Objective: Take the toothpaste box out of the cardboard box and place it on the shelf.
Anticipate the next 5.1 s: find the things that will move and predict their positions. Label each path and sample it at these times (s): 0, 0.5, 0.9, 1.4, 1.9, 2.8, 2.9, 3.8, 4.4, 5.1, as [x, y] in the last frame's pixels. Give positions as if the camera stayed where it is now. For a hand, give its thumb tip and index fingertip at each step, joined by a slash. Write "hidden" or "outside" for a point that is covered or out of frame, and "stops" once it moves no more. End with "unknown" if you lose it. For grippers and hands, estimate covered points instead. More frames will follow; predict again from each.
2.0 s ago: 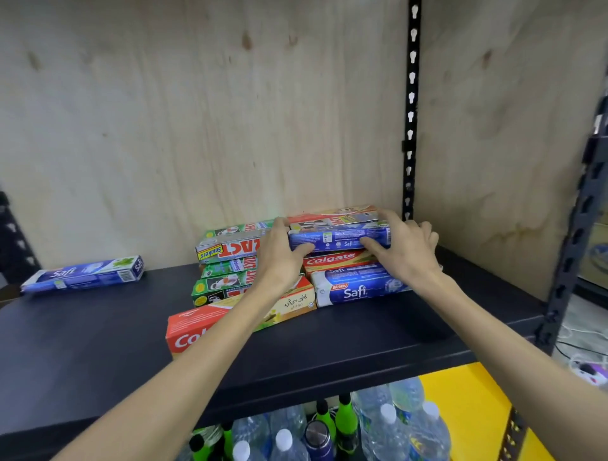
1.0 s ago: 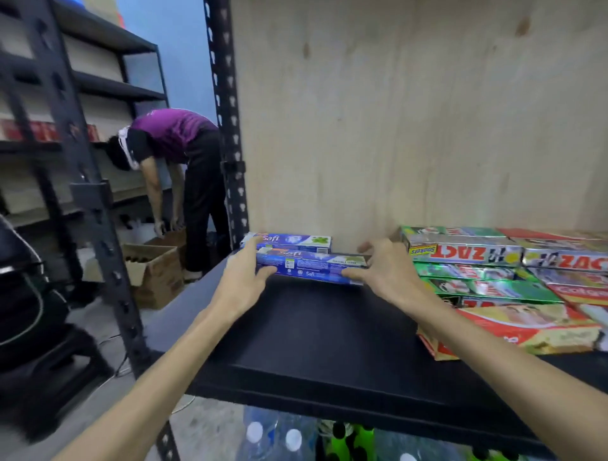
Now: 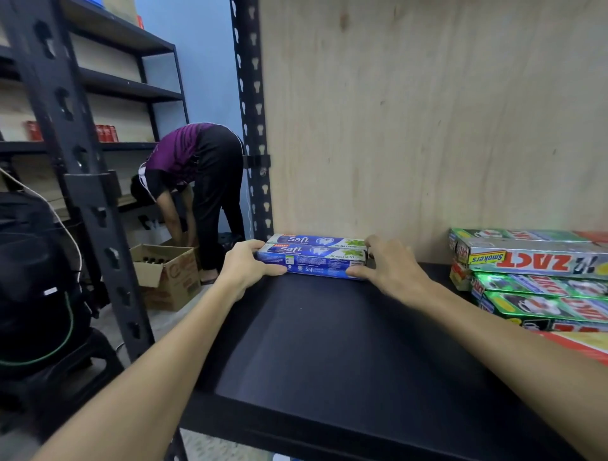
blue Safi toothpaste box: outside outside outside outside outside outside outside [433, 361] [347, 324] [312, 296]
left hand: [286, 272]/[271, 250] [288, 273]/[266, 249] [293, 271]/[256, 237] [378, 289]/[331, 240] outside outside outside [368, 361]/[360, 330] [296, 349]/[293, 310] [266, 293]/[267, 268]
right hand: [347, 265]/[368, 255] [347, 263]/[369, 252] [352, 267]/[374, 243] [413, 281]/[444, 236] outside outside outside [574, 456]/[559, 373] [429, 349]/[425, 294] [367, 308]/[377, 254]

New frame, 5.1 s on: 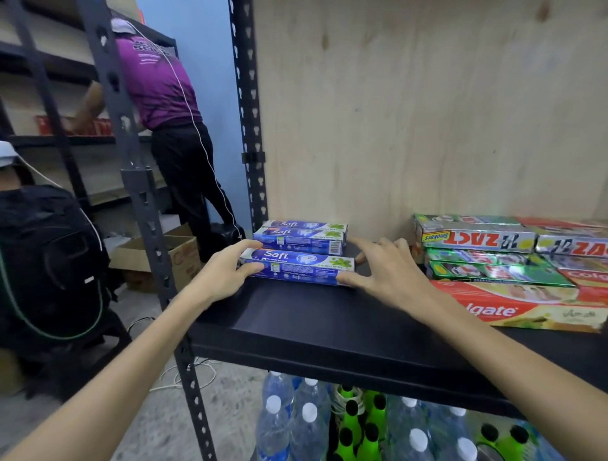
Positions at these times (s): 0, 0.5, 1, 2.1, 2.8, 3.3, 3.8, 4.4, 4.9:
blue Safi toothpaste box: [297, 266] [297, 259] [294, 251] [278, 249] stops
silver Zact Smokers toothpaste box: [477, 237] [477, 237] [477, 237] [477, 237] [472, 237] [465, 239] [529, 321] [528, 326] [526, 329]
silver Zact Smokers toothpaste box: [575, 243] [575, 243] [575, 243] [575, 243] [575, 243] [575, 243] [575, 243] [575, 243] [597, 244]
left hand: [260, 262]/[261, 244] [261, 256]/[246, 235] [261, 244]/[254, 236] [315, 242]/[309, 220] [451, 241]/[439, 218] [446, 241]/[434, 223] [502, 332]/[476, 286] [540, 329]/[493, 273] [591, 239]/[573, 241]
right hand: [336, 271]/[347, 232] [336, 260]/[348, 236] [329, 249]/[340, 229] [350, 251]/[366, 236] [520, 244]/[532, 210] [507, 248]/[518, 213] outside/[594, 284] outside outside

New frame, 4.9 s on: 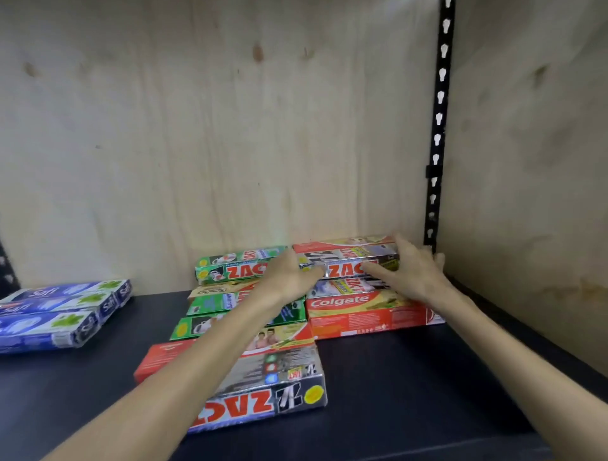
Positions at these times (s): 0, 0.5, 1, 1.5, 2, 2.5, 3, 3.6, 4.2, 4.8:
blue Safi toothpaste box: hidden hidden [363, 276] [363, 276] [373, 271] [376, 269] [373, 252] [231, 311] outside outside
silver Zact Smokers toothpaste box: [350, 263] [374, 295] [389, 339] stops
left hand: [327, 264]/[320, 267] [333, 292]/[321, 282] [335, 326]/[326, 308] [330, 280]/[317, 273] [350, 277]/[325, 264] [343, 263]/[326, 280] [340, 252]/[318, 251] [190, 300]/[172, 293] outside outside
right hand: [362, 262]/[389, 235] [402, 291]/[424, 251] [420, 335]/[440, 288] [405, 266]/[418, 253] [395, 270]/[412, 252] [410, 266]/[419, 273] [408, 256]/[417, 244] [276, 314]/[309, 299] [29, 392]/[93, 356] [12, 371]/[59, 337]

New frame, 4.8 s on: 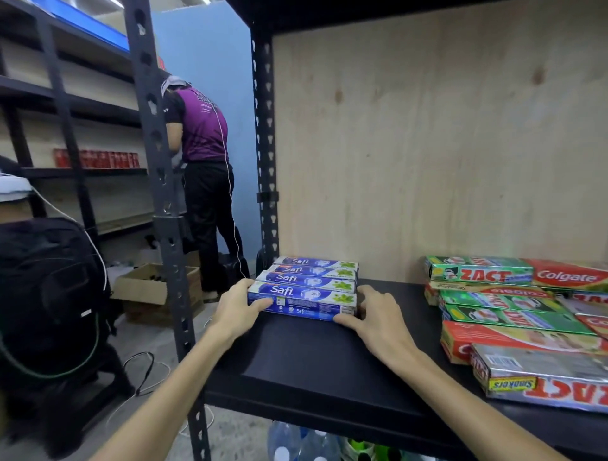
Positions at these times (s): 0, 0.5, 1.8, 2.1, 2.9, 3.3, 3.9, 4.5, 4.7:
silver Zact Smokers toothpaste box: [556, 378] [556, 378] [556, 378] [556, 378] [583, 384] [602, 387] outside stops
green Zact toothpaste box: [479, 271] [479, 271] [479, 271] [479, 271] [479, 271] [479, 271] [483, 268] [504, 270] [528, 272]
green Zact toothpaste box: [518, 320] [518, 320] [518, 320] [518, 320] [547, 321] [561, 322] [553, 324] stops
green Zact toothpaste box: [502, 300] [502, 300] [502, 300] [502, 300] [543, 306] [569, 307] [550, 302] stops
red and cream Colgate toothpaste box: [527, 341] [527, 341] [527, 341] [527, 341] [545, 341] [554, 340] [558, 354] stops
red and cream Colgate toothpaste box: [486, 288] [486, 288] [486, 288] [486, 288] [486, 288] [486, 288] [509, 290] [530, 289] [557, 291]
red and cream Colgate toothpaste box: [573, 277] [573, 277] [573, 277] [573, 277] [573, 277] [573, 277] [573, 277] outside outside
left hand: [269, 299]/[257, 286] [267, 297]/[249, 276] [449, 314]/[417, 289] [490, 307]/[454, 297] [501, 300]/[512, 309] [528, 297]/[533, 307] [440, 259]/[467, 272] [471, 258]/[486, 279] [494, 259]/[514, 284]
right hand: [333, 313]/[351, 297] [332, 309]/[345, 302] [501, 324]/[513, 296] [546, 345]/[548, 305] [580, 349]/[568, 318] outside/[597, 325] [536, 304]/[530, 258] [539, 299]/[534, 261] [567, 299]/[562, 261]

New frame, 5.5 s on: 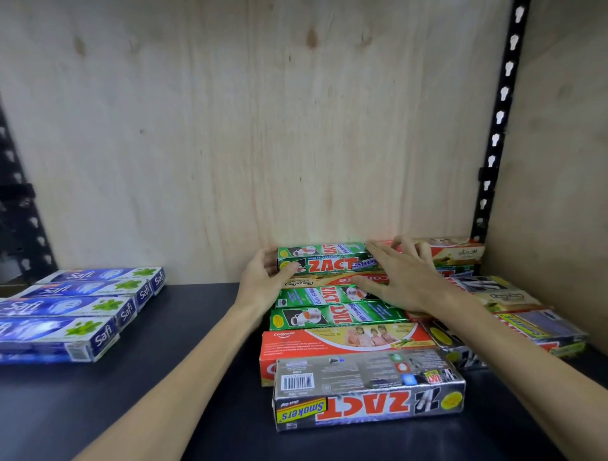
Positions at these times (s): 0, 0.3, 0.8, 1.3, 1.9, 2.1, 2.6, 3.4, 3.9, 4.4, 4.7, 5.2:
green Zact toothpaste box: [325, 258] [304, 262] [222, 271] [209, 281] [204, 281] [201, 277] stops
green Zact toothpaste box: [337, 316] [337, 316] [337, 316] [337, 316] [337, 316] [337, 316] [332, 316] [294, 329] [182, 339] [177, 312] [179, 300] [171, 299]
left hand: [299, 265]/[283, 250] [278, 268]/[265, 254] [192, 278]/[172, 262] [182, 292]/[166, 267] [176, 294]/[162, 272] [193, 288]/[177, 259] [268, 326]/[262, 307] [242, 322]/[243, 306] [144, 358]/[163, 311] [160, 316]/[162, 284] [165, 304]/[157, 271] [167, 304]/[163, 269]
right hand: [352, 277]/[364, 240] [339, 272]/[340, 250] [249, 275]/[266, 257] [238, 284]/[255, 267] [228, 283]/[250, 252] [236, 271]/[264, 242] [355, 302]/[378, 275] [332, 309]/[349, 281] [225, 330]/[248, 292] [225, 308]/[246, 270] [227, 295]/[249, 251] [226, 292]/[256, 263]

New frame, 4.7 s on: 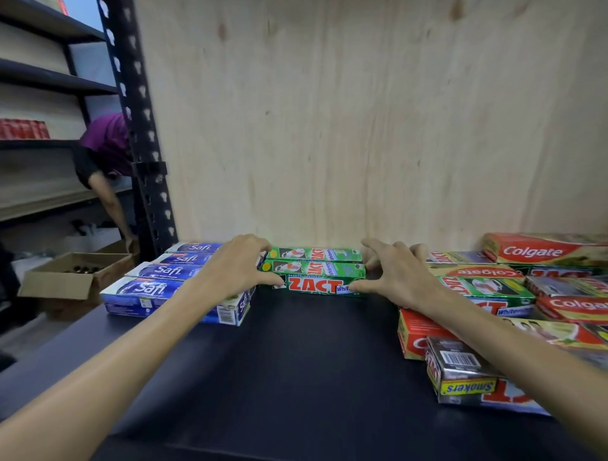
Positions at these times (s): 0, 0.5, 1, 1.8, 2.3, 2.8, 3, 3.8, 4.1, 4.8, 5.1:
green Zact toothpaste box: [477, 294] [477, 294] [451, 289] [402, 298] [315, 291] [311, 290] [311, 290] [337, 314] [338, 321] [321, 325] [328, 317]
left hand: [286, 280]/[273, 248] [289, 280]/[278, 247] [407, 285]/[395, 273] [372, 298]/[369, 279] [271, 288]/[271, 266] [270, 288]/[263, 257] [272, 288]/[262, 258] [293, 324]/[289, 280] [301, 309]/[287, 282] [317, 385]/[316, 319] [277, 347]/[296, 304]
right hand: [346, 277]/[362, 235] [346, 274]/[369, 247] [485, 288]/[505, 249] [463, 296]/[466, 256] [348, 295]/[361, 251] [351, 288]/[361, 253] [348, 290]/[358, 253] [387, 323]/[397, 277] [392, 344]/[392, 291] [349, 340]/[347, 275] [368, 327]/[369, 279]

